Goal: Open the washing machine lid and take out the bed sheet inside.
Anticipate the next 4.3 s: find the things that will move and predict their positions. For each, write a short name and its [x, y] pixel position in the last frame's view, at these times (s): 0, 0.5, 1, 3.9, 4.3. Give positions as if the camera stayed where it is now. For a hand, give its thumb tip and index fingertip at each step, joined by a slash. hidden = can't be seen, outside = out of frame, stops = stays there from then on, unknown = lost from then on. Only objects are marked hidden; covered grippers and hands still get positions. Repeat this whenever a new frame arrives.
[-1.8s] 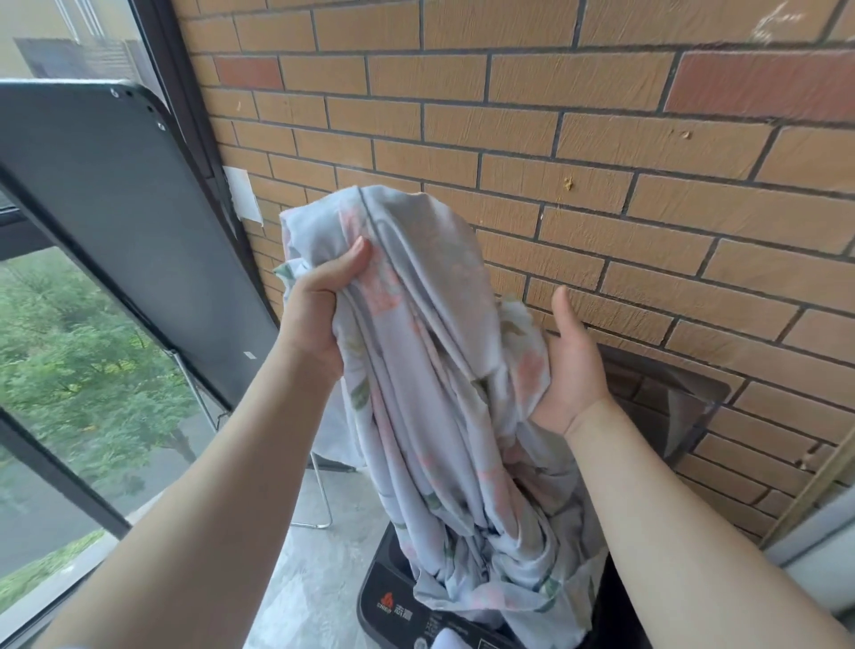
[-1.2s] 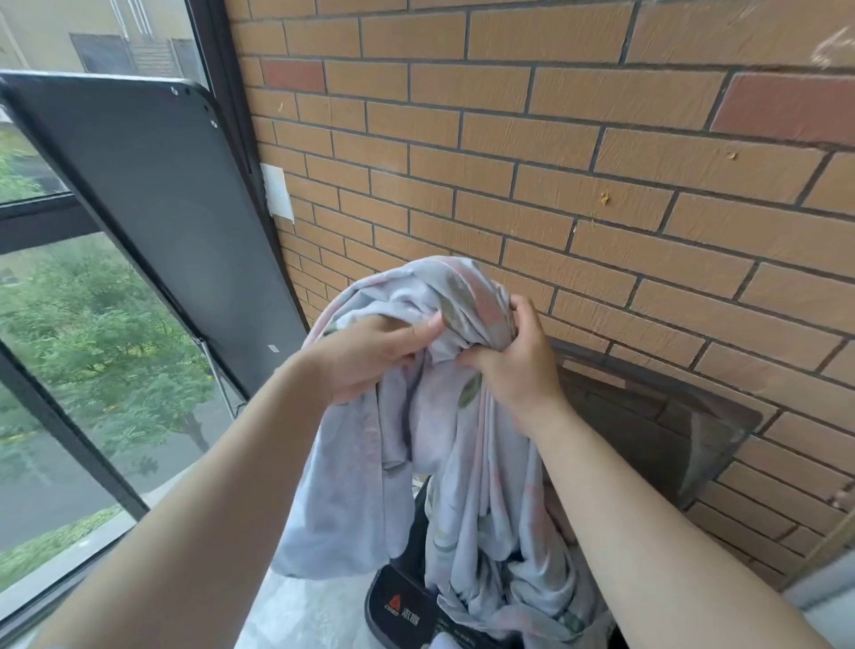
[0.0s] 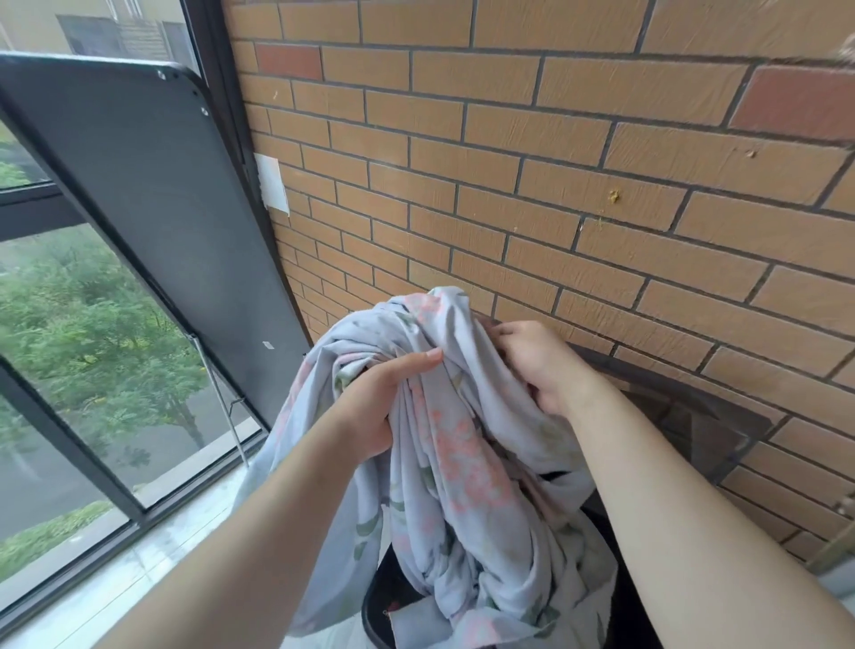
left hand: [443, 359]/[457, 357] [423, 369]/[445, 363] [438, 366]/[436, 355] unknown
right hand: [475, 319]/[463, 352] [458, 335]/[453, 370] [462, 347]/[454, 387] unknown

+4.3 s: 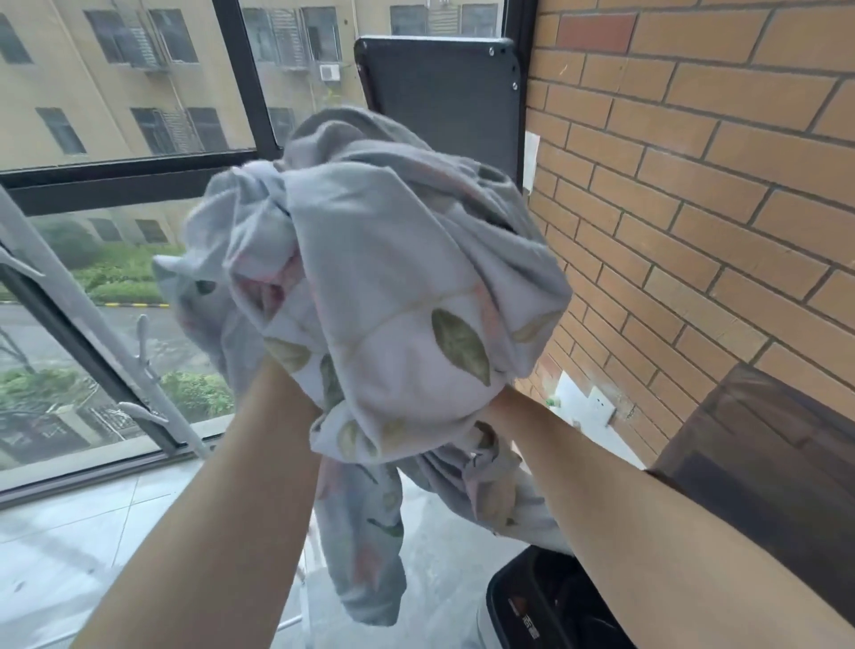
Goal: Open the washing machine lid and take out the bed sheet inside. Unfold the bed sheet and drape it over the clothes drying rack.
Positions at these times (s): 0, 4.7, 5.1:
pale floral bed sheet: hidden [218, 433] outside

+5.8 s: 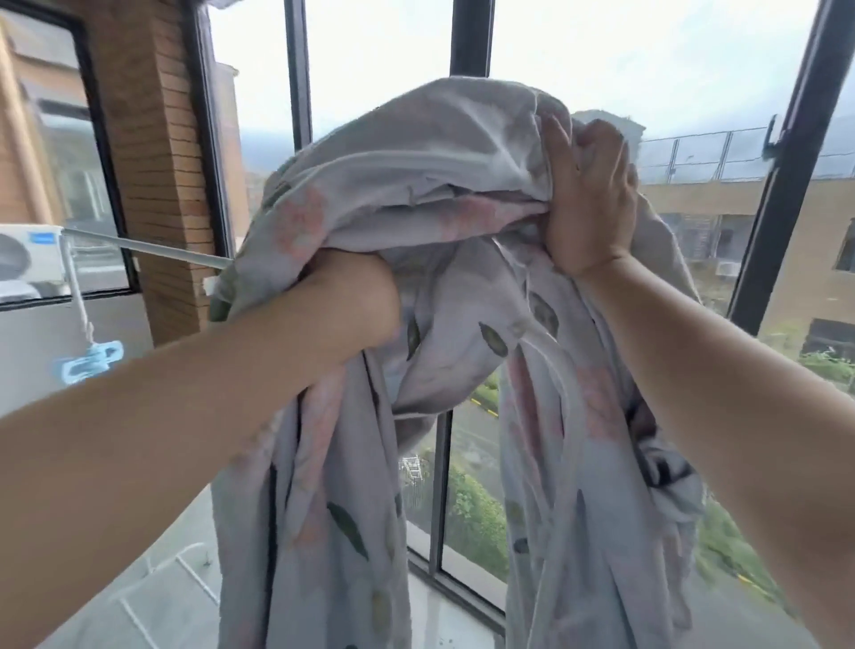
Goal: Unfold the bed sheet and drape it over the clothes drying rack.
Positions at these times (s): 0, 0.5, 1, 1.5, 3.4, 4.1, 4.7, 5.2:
pale floral bed sheet: [392, 343] [326, 250] [317, 365] [306, 399] [296, 362] [320, 383] [352, 402] [358, 436]

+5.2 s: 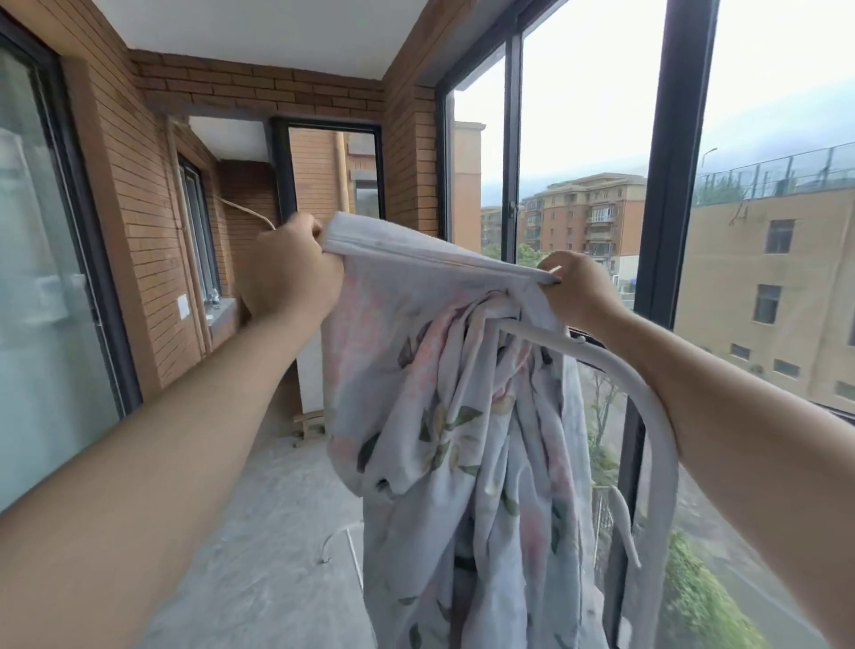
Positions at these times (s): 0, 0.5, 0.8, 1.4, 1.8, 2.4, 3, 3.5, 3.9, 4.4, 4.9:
pale floral bed sheet: [461, 428] [473, 479] [487, 499] [538, 518] [529, 517] [490, 452] [450, 431] [444, 425] [385, 377] [404, 453] [443, 463]
left hand: [321, 239]/[321, 243] [366, 450]/[345, 444] [349, 397]/[351, 405] [421, 361]/[415, 385] [432, 425]/[449, 429] [413, 354]/[405, 374] [424, 288]/[414, 307] [399, 251]/[405, 266] [236, 116]/[269, 132] [316, 316]/[325, 321] [454, 343]/[465, 347]
right hand: [556, 283]/[536, 274] [594, 326]/[579, 306] [618, 310]/[616, 327] [675, 266]/[669, 277] [617, 365]/[583, 334] [520, 325]/[529, 325] [441, 312]/[441, 291] [453, 327]/[452, 315] [444, 309]/[456, 310] [406, 321]/[417, 300] [496, 312]/[493, 306]

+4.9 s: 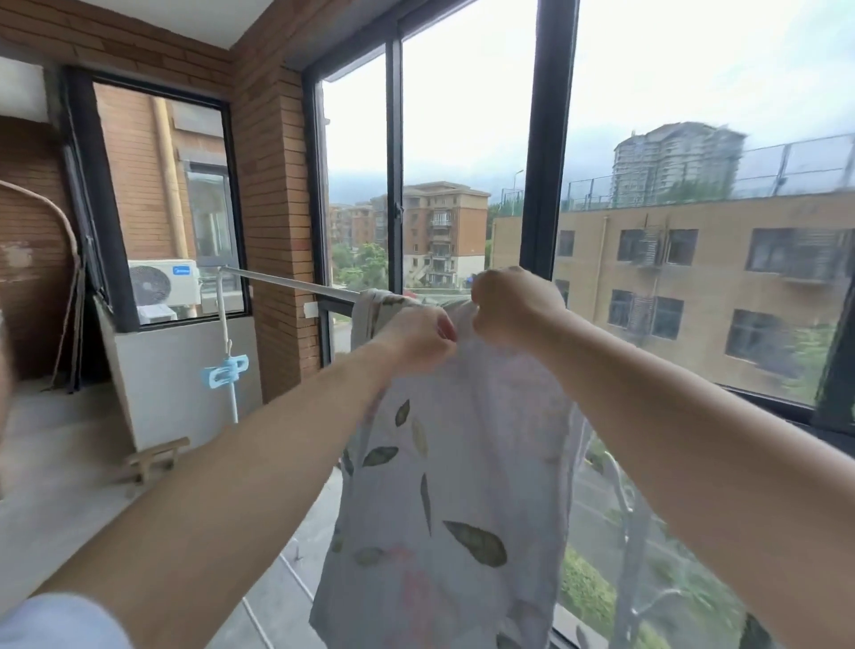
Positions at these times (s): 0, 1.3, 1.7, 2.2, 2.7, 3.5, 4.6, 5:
pale floral bed sheet: [454, 468] [459, 537] [414, 514] [397, 460] [406, 424] [383, 394] [370, 397] [380, 402]
left hand: [448, 346]/[458, 349] [496, 400]/[509, 374] [408, 390]/[420, 371] [351, 334]/[347, 330] [359, 321]/[365, 302] [350, 292]/[347, 301] [350, 289]/[351, 290] [364, 288]/[371, 296]
right hand: [491, 313]/[482, 308] [628, 360]/[609, 365] [528, 355]/[531, 318] [391, 315]/[403, 305] [379, 289]/[382, 295] [375, 284]/[369, 294] [368, 282]/[363, 287] [381, 283]/[381, 293]

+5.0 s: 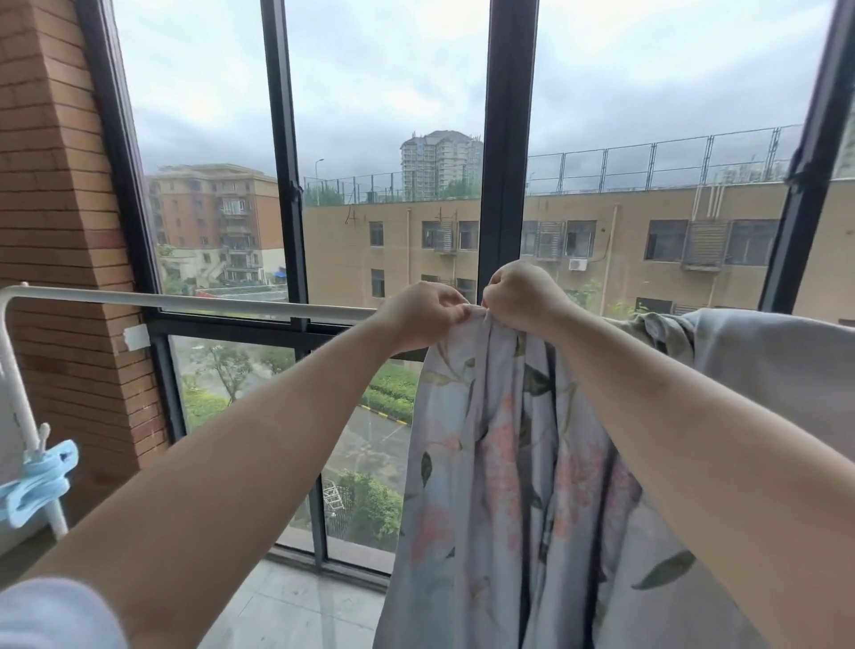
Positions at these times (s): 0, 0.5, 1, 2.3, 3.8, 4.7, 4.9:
pale floral bed sheet: [574, 482] [571, 481] [549, 475] [525, 477] [486, 467] stops
left hand: [474, 305]/[469, 316] [475, 298]/[466, 311] [420, 280]/[412, 306] [370, 283]/[364, 314] [453, 299]/[434, 332] [459, 315]/[450, 313] [442, 302]/[435, 316]
right hand: [496, 295]/[487, 310] [492, 292]/[505, 321] [487, 294]/[499, 314] [471, 284]/[514, 336] [483, 294]/[502, 329] [516, 297]/[520, 321] [524, 296]/[526, 326]

